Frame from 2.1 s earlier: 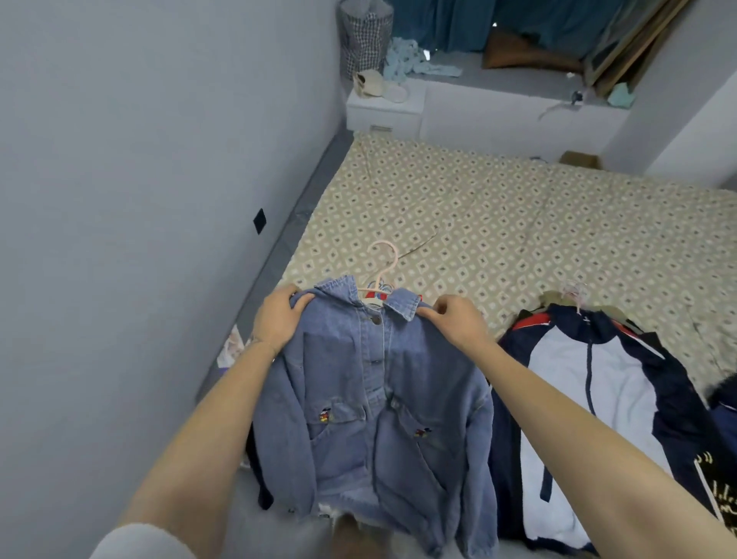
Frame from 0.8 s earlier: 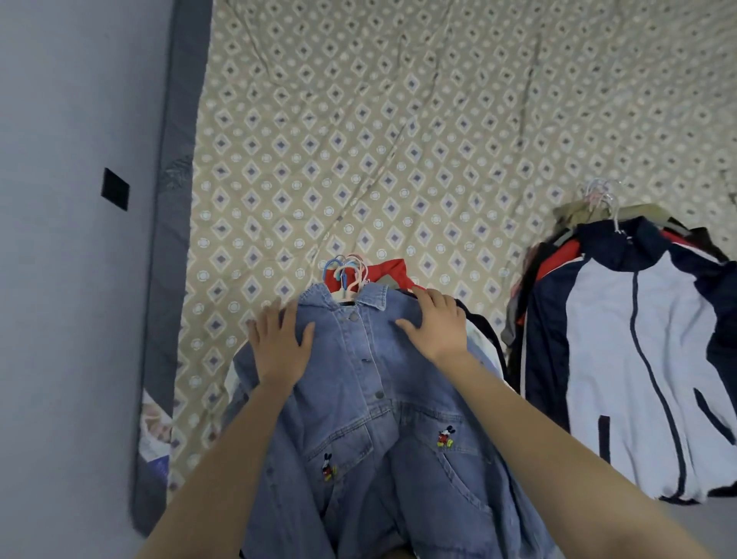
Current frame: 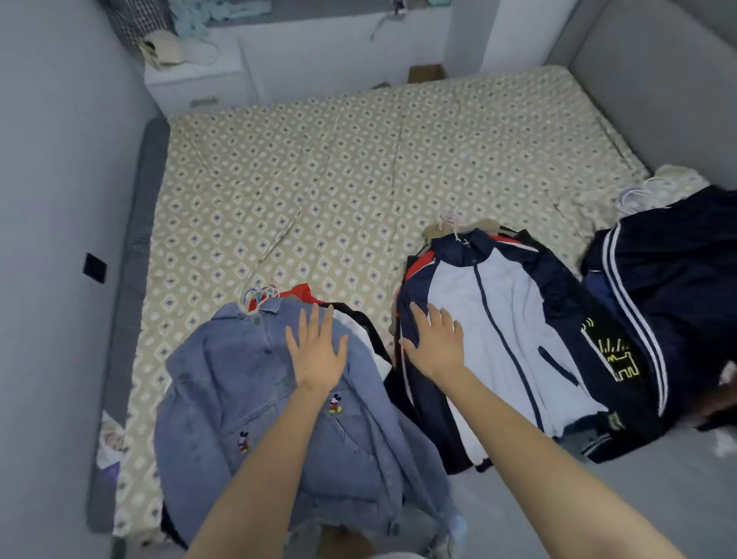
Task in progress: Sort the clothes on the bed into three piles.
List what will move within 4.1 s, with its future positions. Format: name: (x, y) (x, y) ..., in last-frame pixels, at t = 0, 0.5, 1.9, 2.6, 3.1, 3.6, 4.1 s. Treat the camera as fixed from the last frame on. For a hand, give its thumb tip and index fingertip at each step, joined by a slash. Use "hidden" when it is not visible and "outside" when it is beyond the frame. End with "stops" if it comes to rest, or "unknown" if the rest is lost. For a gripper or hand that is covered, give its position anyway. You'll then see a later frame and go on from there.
white and navy track jacket: (501, 340) (501, 340) (501, 340) (494, 343) (509, 342) (555, 357) (693, 452)
left hand: (343, 334)/(327, 306) (446, 352)/(420, 322) (458, 282)/(437, 269) (434, 273)/(424, 271) (454, 273)/(452, 285) (494, 298)/(489, 315) (605, 405)/(597, 414)
right hand: (403, 334)/(417, 300) (539, 361)/(549, 321) (516, 260)/(519, 236) (496, 254)/(501, 247) (522, 256)/(542, 263) (583, 271)/(621, 279) outside

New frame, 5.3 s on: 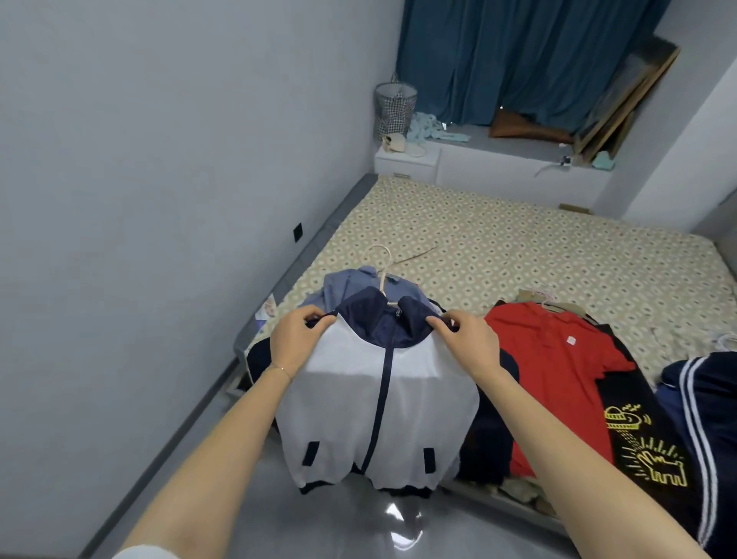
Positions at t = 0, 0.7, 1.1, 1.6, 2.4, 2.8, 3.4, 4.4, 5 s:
white and navy track jacket: (382, 392) (343, 326) (359, 314) (361, 319) (360, 341) stops
left hand: (332, 317)/(328, 323) (305, 262)/(303, 267) (331, 247)/(327, 252) (344, 250)/(343, 255) (349, 273)/(345, 269) (378, 278)/(376, 266) (466, 312)/(458, 293) (533, 307)/(523, 290) (553, 320)/(540, 305)
right hand: (430, 316)/(439, 326) (383, 261)/(390, 270) (396, 248)/(403, 256) (399, 257)/(405, 265) (397, 282)/(402, 279) (410, 282)/(422, 272) (503, 322)/(519, 306) (604, 330)/(619, 316) (602, 321)/(605, 306)

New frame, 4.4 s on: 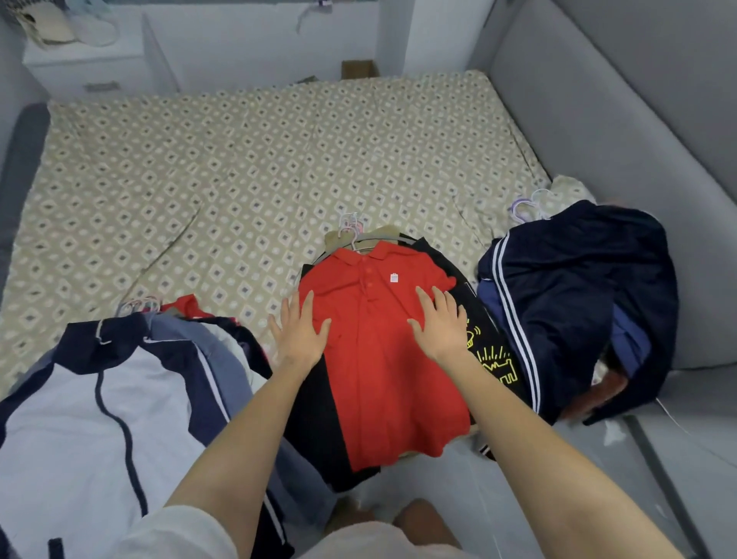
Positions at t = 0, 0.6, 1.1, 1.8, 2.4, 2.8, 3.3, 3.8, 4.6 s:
red polo shirt: (380, 352) (380, 352) (380, 352) (380, 338) (400, 353) (441, 379) (494, 464) outside outside
left hand: (326, 317)/(306, 291) (361, 301)/(341, 282) (341, 292)/(323, 281) (330, 271)/(321, 274) (344, 294)/(342, 300) (392, 316)/(382, 318) (411, 406)/(397, 409) outside outside
right hand: (412, 317)/(423, 286) (410, 279)/(408, 254) (392, 271)/(390, 256) (390, 250)/(394, 246) (415, 268)/(418, 269) (464, 278)/(472, 288) (511, 344)/(515, 344) (424, 466)/(442, 450) outside

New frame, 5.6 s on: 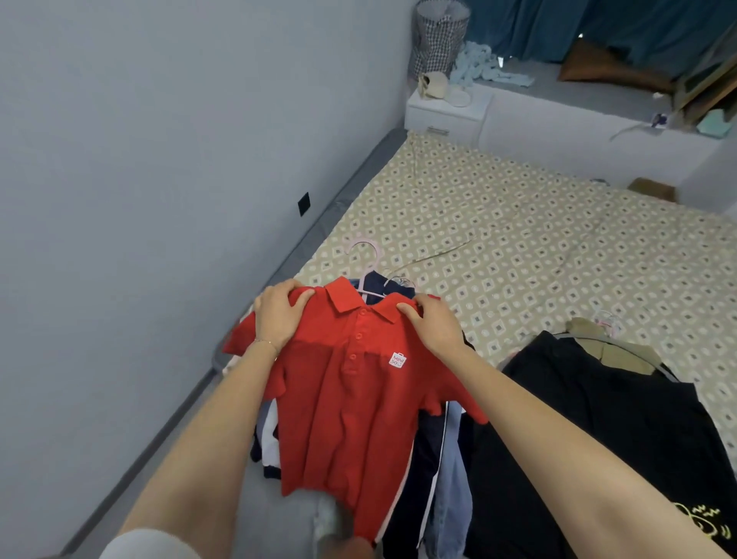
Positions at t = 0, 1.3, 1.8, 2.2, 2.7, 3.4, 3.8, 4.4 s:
red polo shirt: (351, 392) (356, 390) (344, 376) stops
black shorts with yellow print: (616, 444) (616, 444) (616, 444) (616, 444) (616, 444) (616, 444) (616, 444) (596, 449)
left hand: (310, 288)/(306, 292) (356, 287)/(357, 272) (429, 325)/(426, 294) (539, 420)/(529, 379) (602, 451)/(593, 407) (610, 398)/(595, 365) (590, 375)/(577, 350) (575, 355)/(557, 335)
right hand: (401, 302)/(415, 316) (407, 309)/(423, 293) (491, 352)/(514, 330) (626, 476)/(658, 446) (724, 535)/outside (713, 441)/(733, 417) (672, 417)/(687, 394) (638, 383)/(657, 361)

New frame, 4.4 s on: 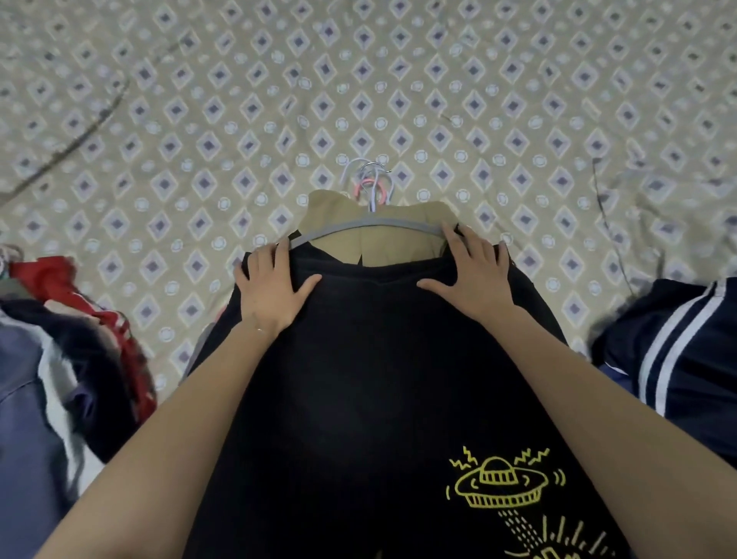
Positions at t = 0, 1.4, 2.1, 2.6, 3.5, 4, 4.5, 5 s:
black shorts with yellow print: (380, 409) outside hidden hidden hidden outside outside outside

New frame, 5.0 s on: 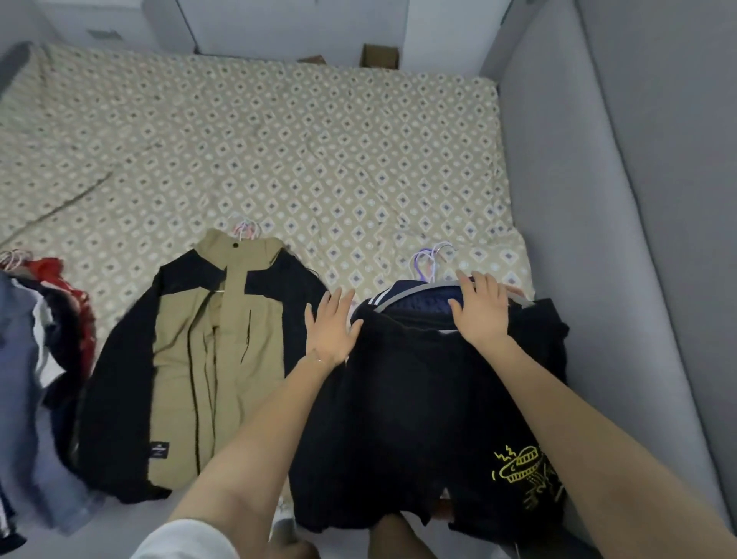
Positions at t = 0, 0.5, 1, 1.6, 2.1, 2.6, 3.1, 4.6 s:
khaki and black jacket: (213, 369) (213, 369) (213, 369) (213, 369) (234, 339) (217, 344) (182, 372) outside
left hand: (357, 316)/(348, 287) (226, 316)/(215, 280) (142, 309)/(125, 275) (168, 286)/(157, 261) (177, 282)/(165, 270) (149, 272)/(147, 281) (91, 294)/(86, 299) outside
right hand: (453, 300)/(464, 273) (327, 312)/(347, 277) (241, 311)/(264, 276) (247, 286)/(260, 258) (261, 286)/(280, 256) (250, 279)/(283, 252) (222, 296)/(243, 298) outside

